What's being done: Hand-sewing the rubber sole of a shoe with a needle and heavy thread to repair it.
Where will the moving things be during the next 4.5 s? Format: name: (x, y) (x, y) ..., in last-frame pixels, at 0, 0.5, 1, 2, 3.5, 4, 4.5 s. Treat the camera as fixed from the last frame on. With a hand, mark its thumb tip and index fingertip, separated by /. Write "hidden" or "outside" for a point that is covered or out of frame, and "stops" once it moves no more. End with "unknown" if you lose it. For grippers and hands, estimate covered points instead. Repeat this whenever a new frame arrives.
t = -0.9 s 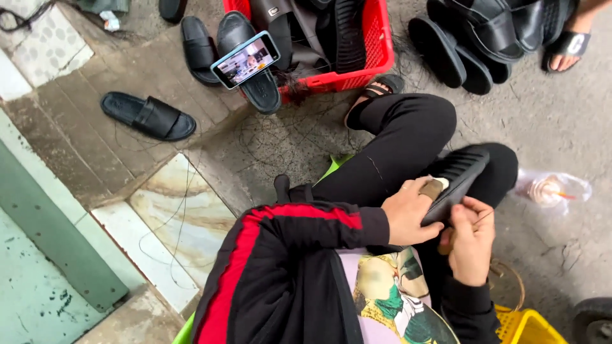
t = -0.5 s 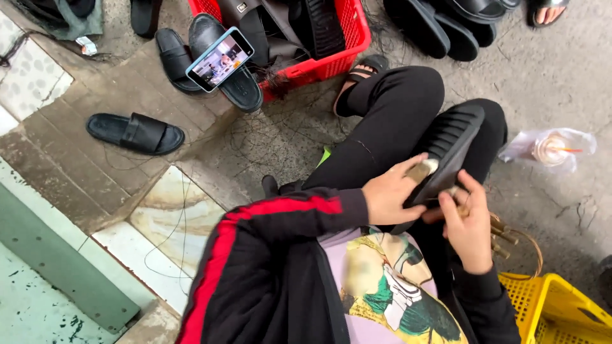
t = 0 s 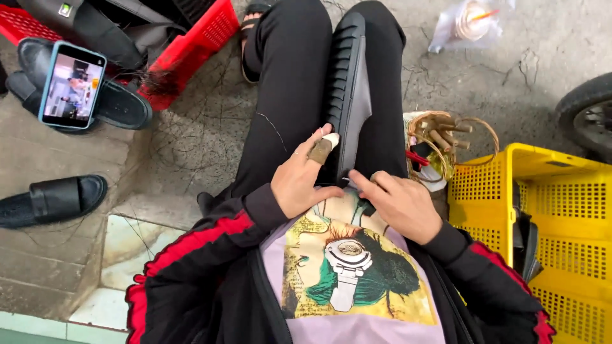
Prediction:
black slide sandal with ridged sole: (349, 96) (348, 94) (345, 86) (330, 99) (346, 98) stops
wooden-handled stitching awl: (352, 181) (348, 174) (354, 162) (352, 169) hidden hidden hidden
heavy black thread: (274, 129) (274, 129) (274, 129) hidden (274, 174) (262, 179) (283, 170)
left hand: (347, 193)/(333, 136) (347, 191)/(335, 136) (348, 197)/(339, 146) (309, 187)/(310, 175) (91, 115)/(147, 122) (58, 124)/(40, 115) (96, 217)/(23, 178)
right hand: (363, 191)/(352, 172) (367, 186)/(349, 172) (336, 202)/(337, 174) (342, 194)/(343, 178) unknown

